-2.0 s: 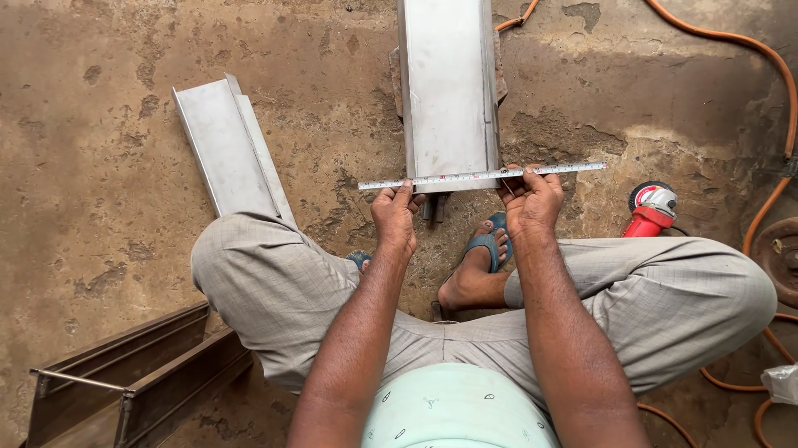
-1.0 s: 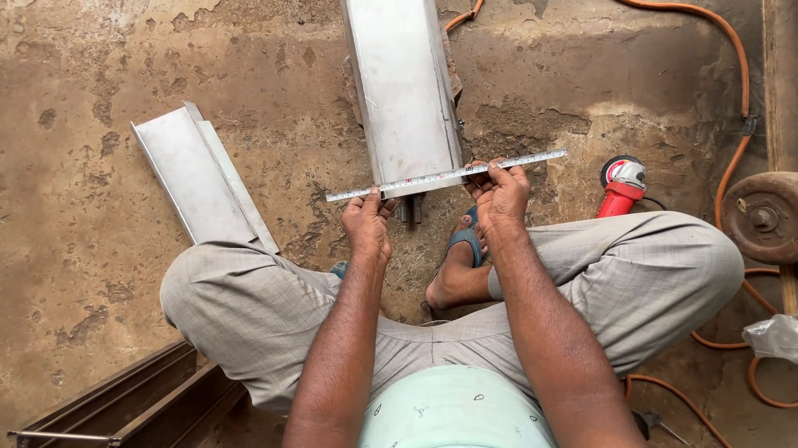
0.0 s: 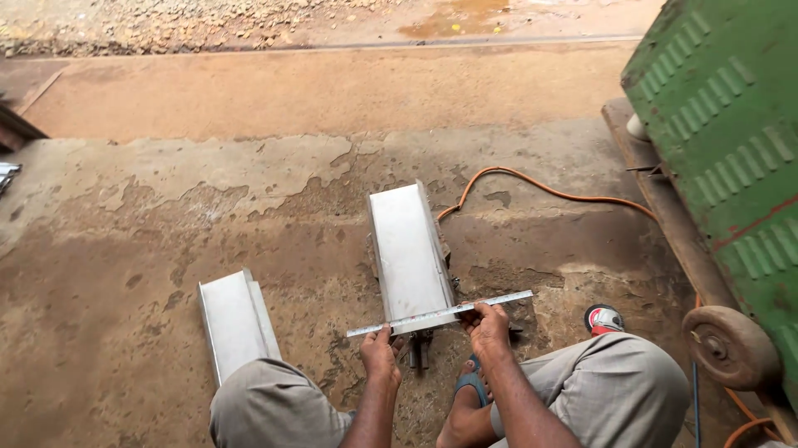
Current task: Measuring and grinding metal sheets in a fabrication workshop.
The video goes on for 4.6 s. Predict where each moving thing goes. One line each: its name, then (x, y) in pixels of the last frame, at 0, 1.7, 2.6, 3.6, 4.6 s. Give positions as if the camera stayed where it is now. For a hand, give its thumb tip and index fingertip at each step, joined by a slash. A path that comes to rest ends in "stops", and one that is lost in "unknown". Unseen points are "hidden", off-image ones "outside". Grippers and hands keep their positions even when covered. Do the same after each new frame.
steel ruler: (440, 314) (533, 218) (490, 241) (491, 241) (485, 244)
folded steel sheet channel: (410, 254) (410, 254) (427, 268) (433, 289) (434, 295)
left hand: (386, 324)/(389, 328) (269, 394)/(269, 391) (402, 225)/(387, 230) (394, 234)/(386, 231) (388, 233)/(386, 245)
right hand: (478, 304)/(478, 301) (529, 199)/(529, 195) (442, 212)/(456, 214) (444, 220)/(455, 220) (448, 225)/(453, 229)

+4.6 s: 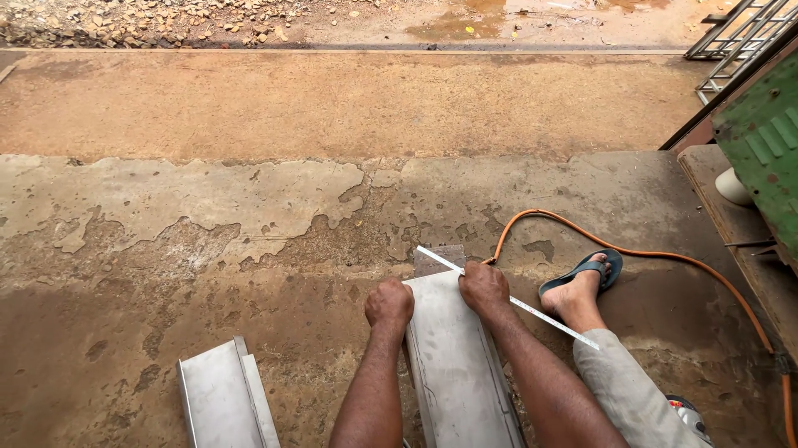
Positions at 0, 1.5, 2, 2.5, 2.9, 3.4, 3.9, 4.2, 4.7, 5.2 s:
steel ruler: (509, 299) (464, 262) (458, 269) (466, 264) (465, 264) (465, 264) (466, 267) stops
left hand: (399, 285)/(397, 298) (408, 282)/(402, 267) (399, 277)/(396, 277) (403, 272)/(402, 274) (406, 272)/(403, 274) (408, 272)/(405, 275) (408, 275)/(406, 278) stops
right hand: (467, 276)/(471, 280) (512, 247)/(510, 247) (499, 255)/(499, 258) (505, 255)/(506, 256) (501, 256)/(504, 257) stops

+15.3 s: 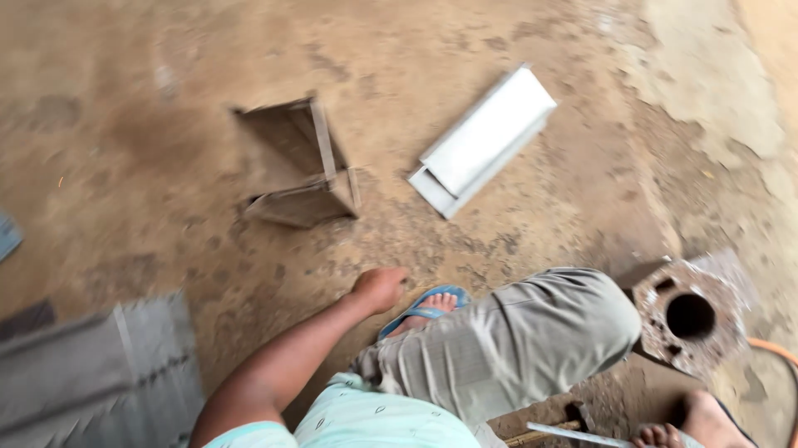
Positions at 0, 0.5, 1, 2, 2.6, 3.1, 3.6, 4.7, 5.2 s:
steel ruler: hidden hidden (583, 410) (584, 402) (590, 406) (587, 393) (597, 400) hidden outside
folded steel sheet channel: (489, 131) (508, 118) (528, 91) outside outside outside outside outside outside
left hand: (401, 288)/(403, 276) (436, 155)/(430, 129) (451, 124)/(439, 120) (767, 8)/(748, 12) outside outside outside (511, 181)/(510, 180) (480, 101)/(480, 96)

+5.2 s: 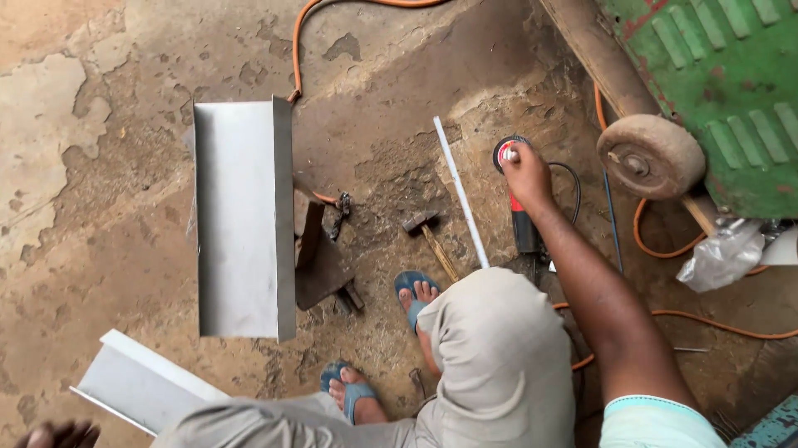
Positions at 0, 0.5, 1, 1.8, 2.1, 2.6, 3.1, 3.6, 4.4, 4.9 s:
folded steel sheet channel: (244, 220) (244, 220) (244, 220) (244, 220) (244, 220) (244, 220) (287, 148) (247, 69) (235, 71) (240, 72)
red and black angle grinder: (521, 199) (532, 152) outside (391, 56) (425, 50) (467, 52) (427, 105) (422, 138) (353, 182) (388, 136)
right hand: (500, 164)/(508, 152) (518, 163)/(534, 153) (578, 20)/outside (379, 32)/(361, 53) (410, 24)/(409, 25) (437, 70)/(465, 7) (425, 143)/(430, 78) (427, 167)/(420, 115) (357, 208)/(350, 169) (383, 173)/(385, 122)

